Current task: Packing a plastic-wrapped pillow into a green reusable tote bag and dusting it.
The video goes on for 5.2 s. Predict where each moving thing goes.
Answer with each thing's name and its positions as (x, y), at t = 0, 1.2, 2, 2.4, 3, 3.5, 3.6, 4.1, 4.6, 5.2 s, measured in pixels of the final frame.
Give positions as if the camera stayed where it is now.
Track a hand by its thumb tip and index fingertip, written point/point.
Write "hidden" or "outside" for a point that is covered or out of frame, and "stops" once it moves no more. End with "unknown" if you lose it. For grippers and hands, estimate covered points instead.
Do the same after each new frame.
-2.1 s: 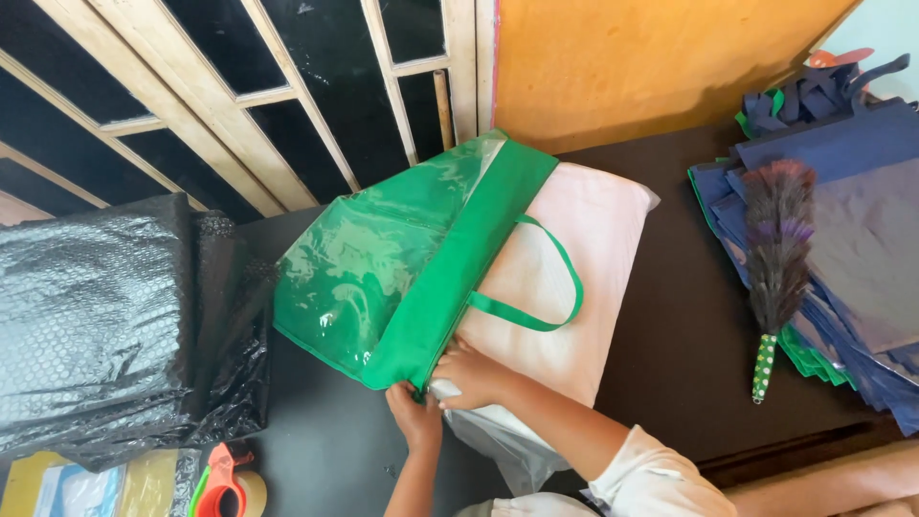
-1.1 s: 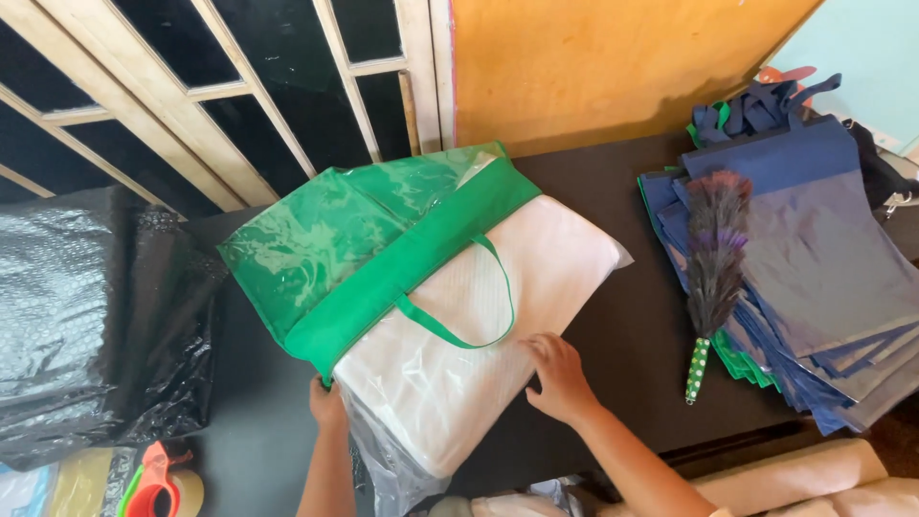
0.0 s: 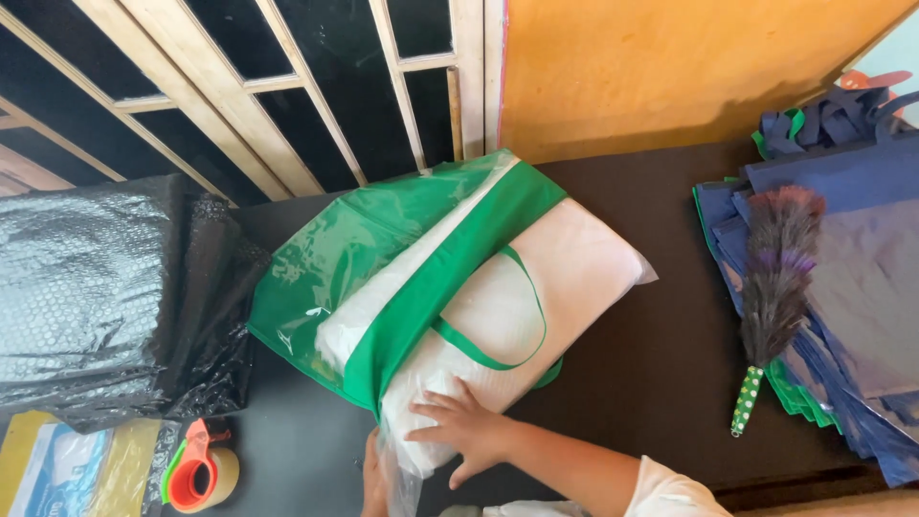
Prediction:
green tote bag with clear panel: (402, 280) (466, 274) (492, 330) (491, 327) (495, 293) (486, 293) (486, 296) (489, 289) (488, 301) (488, 301)
plastic-wrapped white pillow: (481, 316) (495, 367) (497, 401) (494, 390) (494, 346) (489, 318) (489, 317) (490, 311) (489, 301) (488, 298)
left hand: (390, 440)/(383, 421) (347, 431)/(343, 404) (338, 470)/(339, 448) (321, 461)/(325, 449) (363, 436)/(348, 412) (366, 397)/(361, 410) (368, 396)/(360, 410) (386, 413)/(339, 385) (377, 391)/(361, 411) (367, 390)/(352, 388)
right hand: (456, 473)/(411, 427) (636, 307)/(632, 308) (687, 439)/(670, 421) (647, 460)/(671, 422) (658, 370)/(672, 382) (626, 388)/(647, 386) (628, 382)/(637, 384) (615, 389)/(663, 344) (624, 373)/(631, 370) (627, 369)/(650, 349)

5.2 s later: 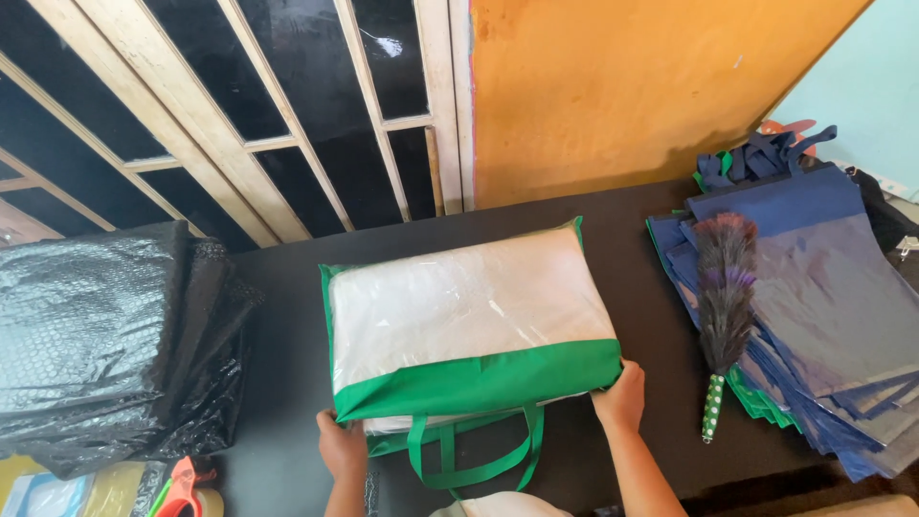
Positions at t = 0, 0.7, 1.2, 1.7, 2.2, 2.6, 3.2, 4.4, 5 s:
green tote bag with clear panel: (467, 327) (469, 346) (471, 346) (470, 347) (469, 348) (469, 348) (469, 348) (466, 361) (423, 381)
plastic-wrapped white pillow: (467, 325) (469, 334) (471, 334) (469, 337) (468, 338) (468, 338) (468, 338) (465, 347) (416, 368)
feather duster with green handle: (725, 309) (725, 309) (725, 309) (725, 309) (725, 302) (655, 263) (663, 311) stops
left hand: (353, 419)/(338, 417) (317, 470)/(320, 431) (346, 468)/(327, 454) (345, 476)/(315, 474) (396, 477)/(357, 484) (466, 488)/(466, 456) (472, 487)/(472, 455) (361, 478)/(369, 479) outside
right hand: (595, 381)/(615, 361) (631, 412)/(637, 385) (631, 422)/(638, 400) (631, 427)/(652, 419) (695, 417)/(727, 399) (642, 374)/(652, 363) (682, 401)/(679, 375) (592, 380)/(609, 356) (494, 389)/(500, 362)

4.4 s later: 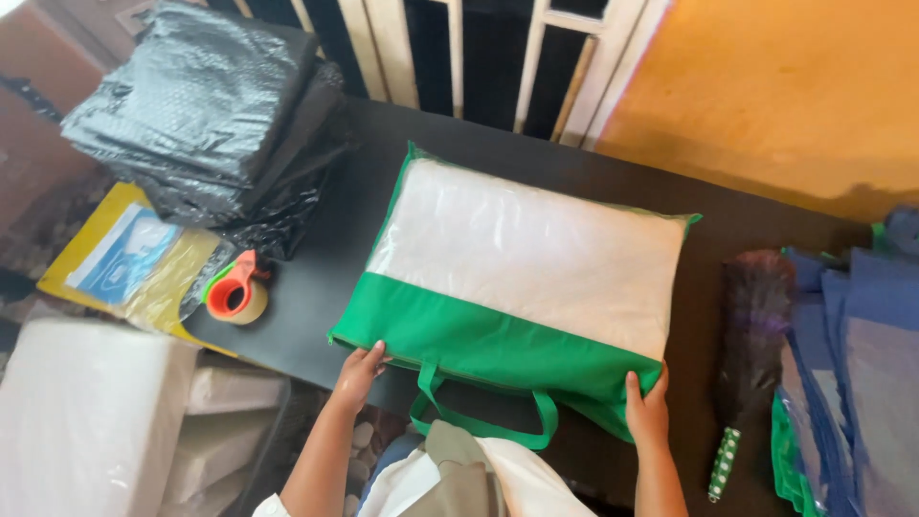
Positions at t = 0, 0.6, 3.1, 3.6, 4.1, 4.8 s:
green tote bag with clear panel: (517, 294) (468, 290) stops
plastic-wrapped white pillow: (523, 281) (468, 274) stops
blue product label card: hidden hidden hidden hidden (264, 264) (502, 309)
left hand: (380, 343)/(387, 348) (225, 308)/(223, 308) unknown
right hand: (632, 374)/(662, 362) (534, 333)/(553, 312) (477, 314)/(495, 296) (474, 314)/(494, 295) (459, 339)/(473, 308) (531, 312)/(535, 306)

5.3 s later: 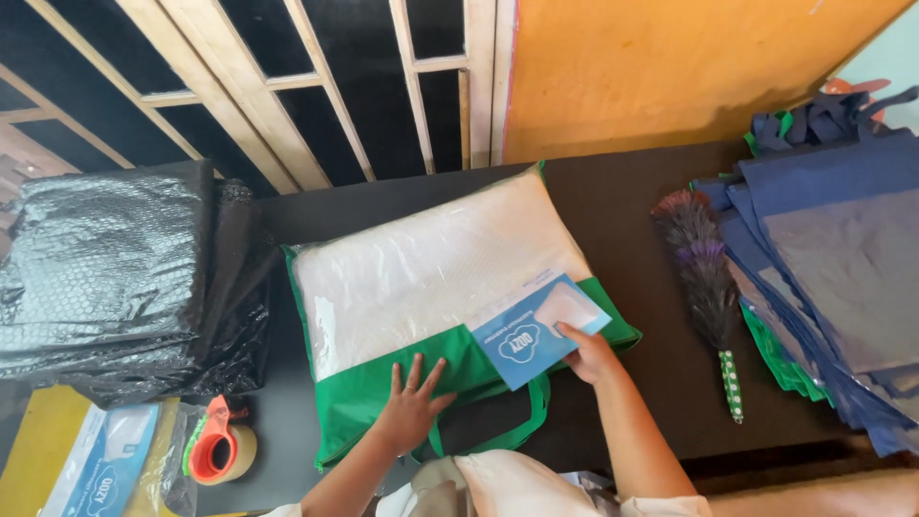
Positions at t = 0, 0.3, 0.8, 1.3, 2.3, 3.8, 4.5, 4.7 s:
blue product label card: (537, 329) (639, 397) (566, 437) (515, 394) (428, 318) (470, 282) stops
left hand: (437, 415)/(453, 394) (428, 416)/(437, 410) (425, 367)/(412, 366) (447, 458)/(434, 460) (441, 449)/(429, 447) (334, 454)/(325, 447) (334, 452)/(329, 454) (329, 454)/(324, 456)
right hand: (560, 326)/(562, 313) (655, 401)/(652, 391) (582, 437)/(592, 425) (503, 356)/(509, 346) (455, 374)/(464, 341) (465, 398)/(461, 371) (327, 486)/(346, 466) (325, 465)/(342, 461)

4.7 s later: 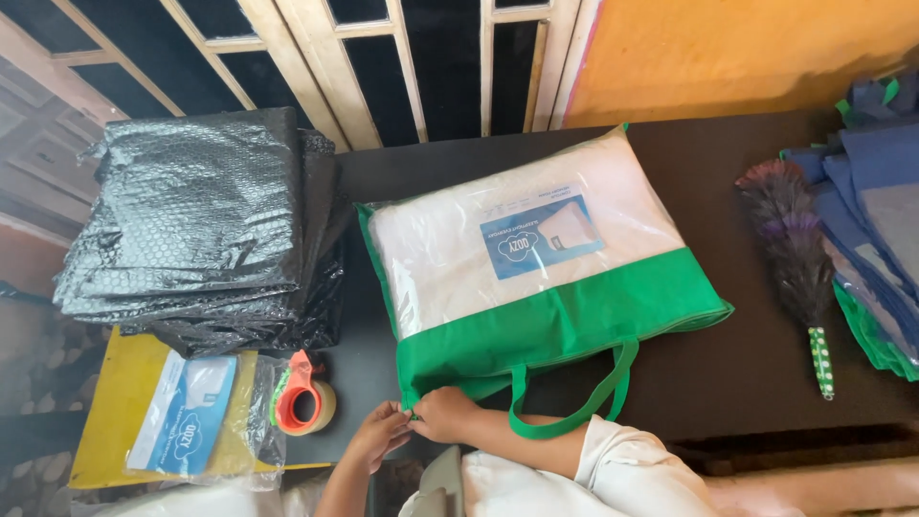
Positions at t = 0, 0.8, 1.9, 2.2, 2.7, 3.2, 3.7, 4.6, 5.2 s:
green tote bag with clear panel: (531, 270) (527, 269) (559, 294) stops
plastic-wrapped white pillow: (527, 256) (524, 255) (559, 279) stops
feather duster with green handle: (794, 261) (794, 261) (804, 256) (780, 233) (495, 323) (481, 194) (527, 195) (571, 274) (578, 263)
left hand: (410, 412)/(405, 414) (399, 407)/(394, 406) (468, 341)/(419, 334) (485, 331)/(430, 324) (497, 322)/(465, 301) (503, 319)/(464, 286) (481, 319)/(442, 300) (524, 314)/(491, 283) (535, 318)/(516, 277)
right hand: (410, 423)/(424, 420) (509, 393)/(512, 400) (819, 345)/(839, 339) (789, 314)/(801, 308) (610, 305)/(586, 294) (584, 239)/(566, 229) (601, 233)/(584, 216) (684, 269)/(661, 258) (707, 271)/(690, 258)

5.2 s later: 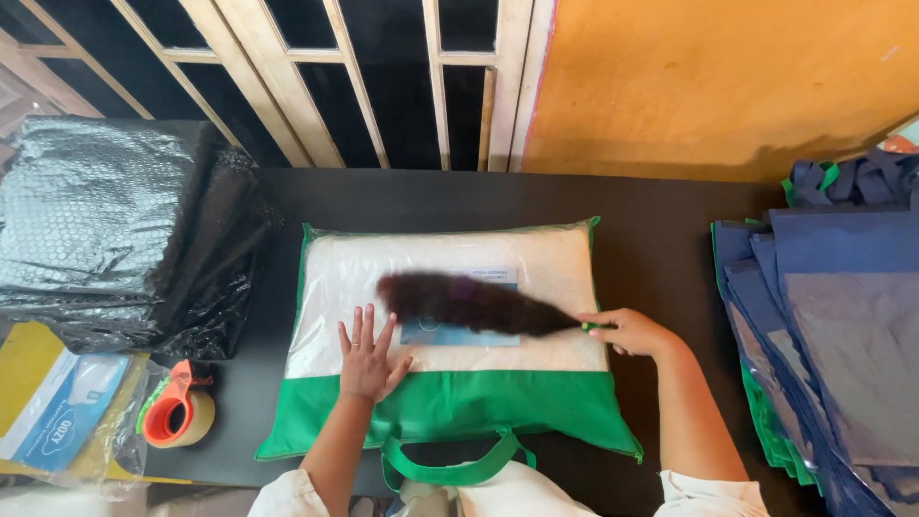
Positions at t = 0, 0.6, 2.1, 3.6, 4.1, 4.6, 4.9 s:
green tote bag with clear panel: (449, 337) (449, 337) (449, 337) (424, 340) (435, 320) stops
feather duster with green handle: (481, 307) (522, 288) (522, 317) (647, 315) (657, 319) (593, 200) (337, 356)
left hand: (413, 359)/(395, 314) (411, 357)/(393, 315) (413, 354)/(407, 314) (300, 303)/(273, 281) (340, 336)/(320, 306) (362, 352)/(358, 311) (376, 411)/(387, 373)
right hand: (595, 335)/(584, 319) (620, 345)/(613, 327) (635, 398)/(627, 376) (568, 339)/(613, 299) (627, 374)/(664, 365) (587, 326)/(594, 313) (438, 357)/(424, 349)

